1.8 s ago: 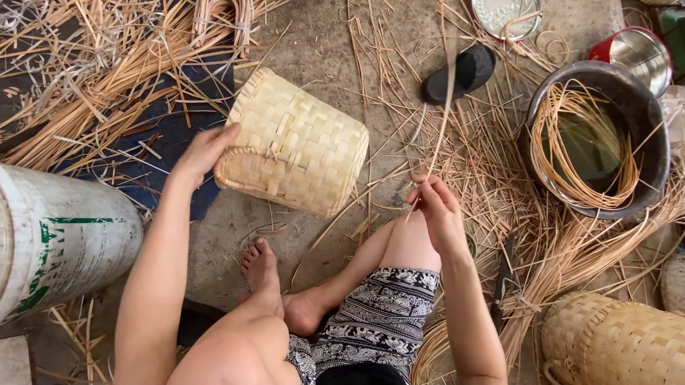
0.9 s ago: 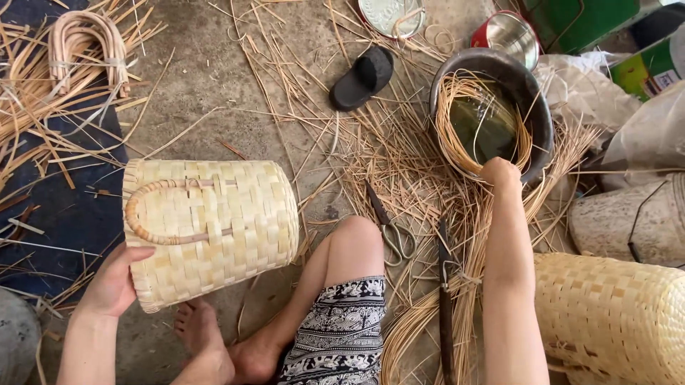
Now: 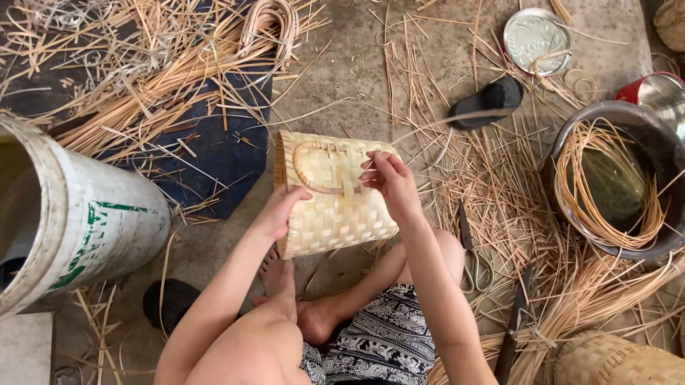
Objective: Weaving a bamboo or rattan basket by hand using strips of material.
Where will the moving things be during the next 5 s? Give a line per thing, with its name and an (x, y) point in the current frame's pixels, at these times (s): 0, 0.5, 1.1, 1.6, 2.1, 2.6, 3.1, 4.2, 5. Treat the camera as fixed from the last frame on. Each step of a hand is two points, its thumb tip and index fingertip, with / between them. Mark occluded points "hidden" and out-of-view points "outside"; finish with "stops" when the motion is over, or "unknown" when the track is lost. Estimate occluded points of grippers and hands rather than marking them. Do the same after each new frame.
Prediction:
woven bamboo basket with handles: (337, 195) (326, 208) (342, 200) (347, 202) (341, 206) (339, 195) (344, 205) stops
thin rattan binding strip: (439, 122) (478, 86) (321, 129) (246, 149) (368, 101) (369, 137) hidden (349, 190) (352, 204)
left hand: (310, 194)/(317, 189) (329, 190)/(338, 185) (359, 153)/(373, 160) (355, 179)/(364, 180) (349, 168)/(356, 168) (352, 171)/(359, 175) (329, 178)/(349, 180) (307, 192)/(319, 198) (307, 196)/(316, 201)
right hand: (382, 156)/(372, 155) (380, 150)/(380, 151) (384, 201)/(385, 200) (353, 193)/(360, 184) (340, 192)/(341, 188) (338, 222)/(335, 231) (391, 232)/(385, 219) (352, 193)/(352, 188) (343, 210)/(346, 205)

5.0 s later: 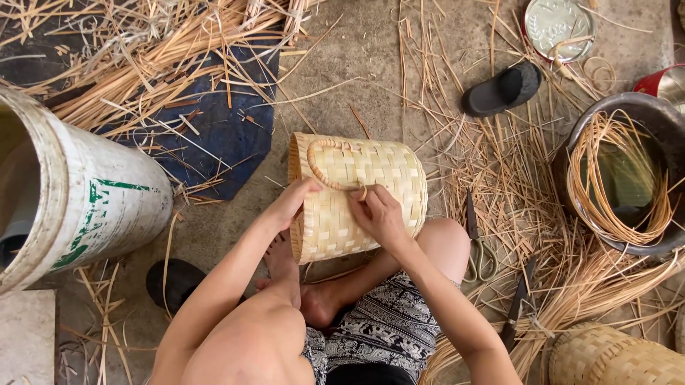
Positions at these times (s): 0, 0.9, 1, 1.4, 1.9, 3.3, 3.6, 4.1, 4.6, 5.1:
woven bamboo basket with handles: (355, 197) (363, 148) (352, 168) (327, 203) (354, 194) (351, 211) (353, 213) (350, 217) (352, 215) (356, 217)
thin rattan binding strip: (363, 194) (382, 226) (384, 229) (393, 244) (371, 164) hidden (402, 214) (433, 229) (425, 147) (390, 247)
left hand: (316, 183)/(324, 188) (360, 200)/(368, 186) (361, 198)/(368, 182) (341, 136)/(349, 141) (366, 109)/(353, 109) (352, 189)/(362, 205) (335, 197)/(346, 209) (348, 202)/(357, 216) (347, 195)/(356, 208) (353, 206)/(361, 217)
right hand: (353, 200)/(357, 195) (348, 204)/(357, 188) (327, 209)/(331, 197) (415, 280)/(405, 266) (371, 176)/(371, 171) (383, 216)/(384, 198) (416, 205)/(413, 200) (468, 206)/(457, 203) (376, 259)/(365, 248) (406, 256)/(414, 255)

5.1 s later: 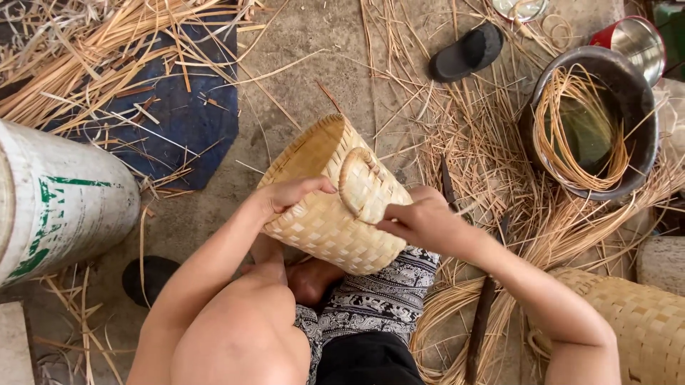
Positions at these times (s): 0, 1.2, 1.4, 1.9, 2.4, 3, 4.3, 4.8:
woven bamboo basket with handles: (334, 197) (325, 181) (326, 181) (308, 94) (333, 142) (312, 147) (317, 145) (344, 143)
thin rattan binding strip: (369, 222) (291, 232) (288, 236) (322, 235) (326, 169) (319, 183) (326, 187) (318, 193)
left hand: (329, 186)/(339, 196) (310, 155)/(319, 118) (311, 155)/(320, 118) (320, 178)/(339, 164) (320, 221)/(327, 206) (304, 224)/(307, 199) (309, 223)/(315, 203) (317, 216)/(323, 198)
right hand: (385, 230)/(393, 228) (351, 217)/(340, 208) (350, 218)/(335, 207) (363, 157)/(358, 146) (325, 169)/(328, 167) (319, 192)/(323, 188) (338, 187)/(345, 187) (325, 190)/(327, 187)

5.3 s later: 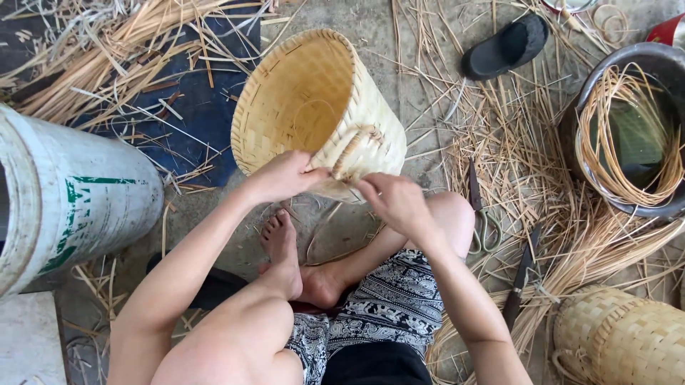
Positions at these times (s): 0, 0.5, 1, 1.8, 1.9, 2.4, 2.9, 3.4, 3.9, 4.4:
woven bamboo basket with handles: (318, 115) (301, 102) (337, 142) (330, 152) (346, 170) (356, 191) (360, 189) (365, 191) (359, 195) (349, 196)
thin rattan binding strip: (318, 227) (318, 227) (322, 181) (372, 227) (381, 235) (437, 287) (380, 244) (421, 300) (436, 264) (347, 294)
left hand: (327, 175)/(327, 176) (324, 194)/(325, 185) (331, 219)/(336, 205) (354, 195)/(351, 189) (359, 203)/(354, 200) (355, 210)/(362, 206) (356, 215)/(362, 212) (357, 214)/(360, 214) (342, 209)/(348, 209) (334, 207)/(341, 204)
right hand: (360, 183)/(363, 181) (375, 199)/(376, 181) (331, 195)/(342, 190) (375, 217)/(389, 206) (377, 228)/(393, 221) (487, 309)/(487, 301) (365, 259)/(375, 254) (403, 234)/(396, 240) (517, 298)/(496, 299) (385, 247)/(383, 241)

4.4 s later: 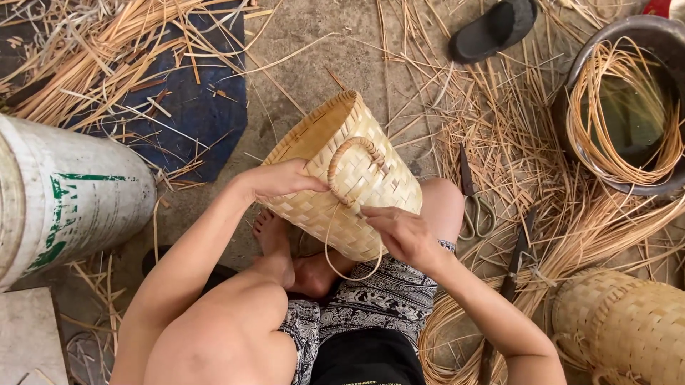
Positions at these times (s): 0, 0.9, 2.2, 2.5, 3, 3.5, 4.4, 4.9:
woven bamboo basket with handles: (340, 178) (320, 184) (326, 173) (335, 188) (339, 182) (344, 186) (337, 172) (339, 127)
thin rattan binding strip: (340, 273) (299, 270) (325, 265) (334, 229) (348, 174) (361, 126) (349, 121) (342, 119)
left hand: (325, 189)/(334, 187) (329, 208)/(313, 206) (340, 222)/(329, 219) (337, 218)/(331, 212) (342, 230)/(349, 158) (353, 217)/(355, 161) (354, 210)/(357, 166) (325, 199)/(328, 181)
right hand: (376, 225)/(373, 218) (371, 189)/(370, 182) (340, 185)/(339, 191) (335, 195)/(325, 195) (342, 151)/(352, 161) (348, 165)/(357, 166) (353, 178)/(348, 176) (334, 164)/(349, 169)

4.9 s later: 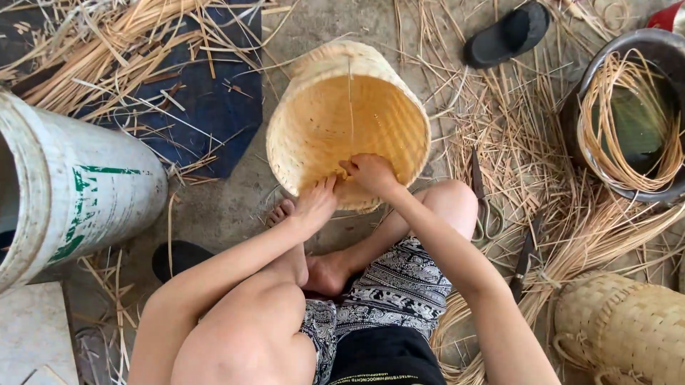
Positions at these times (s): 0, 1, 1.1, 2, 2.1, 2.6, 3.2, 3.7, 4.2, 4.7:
woven bamboo basket with handles: (348, 126) (356, 128) (355, 129) (360, 131) (365, 131) (356, 126) stops
thin rattan binding strip: (351, 118) (348, 180) (346, 183) (357, 168) (361, 163) (356, 159) (352, 160) (351, 161) (350, 165) (362, 155)
left hand: (332, 197)/(335, 180) (336, 200)/(339, 186) (336, 200)/(338, 184) (327, 203)/(333, 182) (325, 204)/(333, 183) (327, 205)/(332, 185) (319, 203)/(330, 186) (321, 204)/(331, 185) (323, 203)/(331, 187) (329, 206)/(332, 186)
right hand: (342, 164)/(356, 168) (357, 191)/(356, 176) (363, 190)/(359, 175) (359, 152)/(352, 145) (357, 149)/(350, 145) (352, 147)/(352, 152) (348, 153)/(355, 150) (345, 159)/(350, 157) (342, 166)/(347, 165) (357, 139)/(361, 141)

